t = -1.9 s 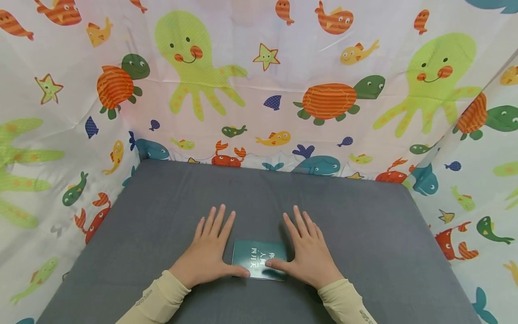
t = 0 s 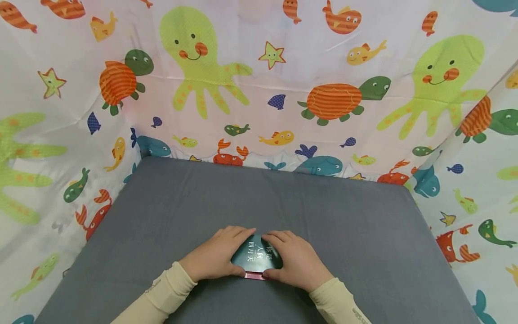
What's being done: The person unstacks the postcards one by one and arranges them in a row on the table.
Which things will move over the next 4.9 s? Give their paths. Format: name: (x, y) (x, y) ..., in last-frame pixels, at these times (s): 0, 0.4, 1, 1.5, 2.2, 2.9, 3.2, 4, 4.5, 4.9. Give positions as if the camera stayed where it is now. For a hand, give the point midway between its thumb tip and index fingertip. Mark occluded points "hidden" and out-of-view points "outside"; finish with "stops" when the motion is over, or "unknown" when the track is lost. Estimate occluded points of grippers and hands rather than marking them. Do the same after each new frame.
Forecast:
teal postcard with large white characters: (257, 254) (217, 225) (182, 203) (172, 202) stops
red postcard: (255, 275) (255, 275) (255, 275) (255, 275) (255, 275) (257, 260) (253, 258) (226, 214) (219, 205) (216, 205)
left hand: (253, 249) (216, 223) (183, 200) (175, 200) (228, 227) (251, 254) (250, 252) (225, 210) (218, 203) (216, 203)
right hand: (264, 253) (228, 226) (194, 203) (186, 202) (237, 220) (269, 260) (266, 258) (241, 215) (233, 206) (232, 206)

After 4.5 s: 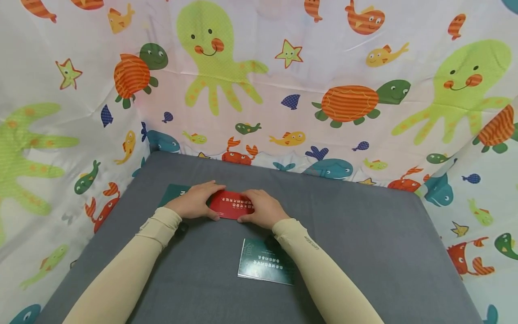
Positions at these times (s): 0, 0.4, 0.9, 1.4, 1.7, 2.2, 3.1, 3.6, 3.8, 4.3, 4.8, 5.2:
red postcard: (231, 205) (228, 205) (227, 207) (247, 210) stops
teal postcard with two lines of small text: (265, 261) (265, 261) (265, 261) (265, 261) (269, 260) (270, 260) (274, 254) (279, 220) (282, 213) (284, 213) (285, 213) (295, 213)
left hand: (226, 202) (224, 202) (224, 202) (253, 235) (261, 256) (261, 255) (264, 246) (269, 215) (271, 209) (272, 207) (271, 208) (271, 213)
right hand: (241, 206) (239, 206) (239, 207) (268, 228) (282, 256) (282, 261) (285, 252) (286, 219) (288, 213) (289, 210) stops

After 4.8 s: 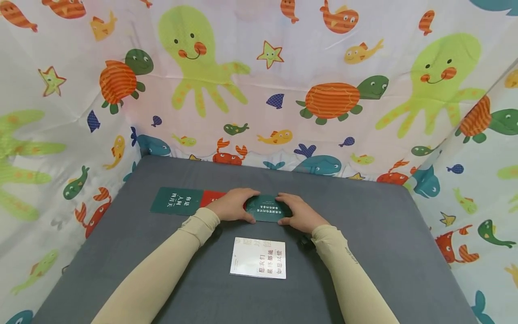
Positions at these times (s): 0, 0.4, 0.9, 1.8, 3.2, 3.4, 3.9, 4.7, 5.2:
white postcard with red characters: (258, 257) (258, 257) (260, 261) (258, 259) (309, 221) (317, 212) stops
left hand: (261, 206) (261, 211) (254, 254) (253, 256) (296, 217) (303, 208) (308, 207) (308, 209) (292, 210)
right hand: (278, 208) (281, 208) (266, 256) (265, 259) (307, 219) (314, 210) (318, 211) (318, 211) (291, 224)

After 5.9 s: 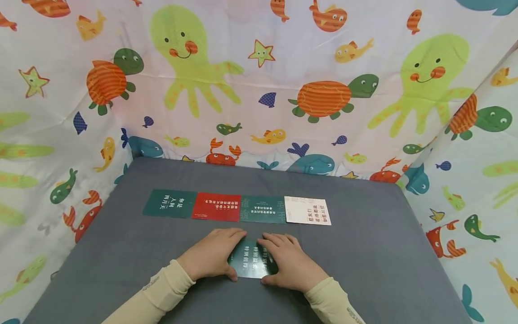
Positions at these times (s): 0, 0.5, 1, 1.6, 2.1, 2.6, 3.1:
teal postcard with three columns of text: (253, 258) (252, 259) (252, 259) (252, 258) (255, 256) (309, 220) (346, 208)
left hand: (246, 254) (246, 257) (246, 257) (247, 254) (253, 250) (303, 218) (340, 205)
right hand: (261, 258) (262, 260) (260, 260) (259, 258) (264, 255) (314, 220) (351, 207)

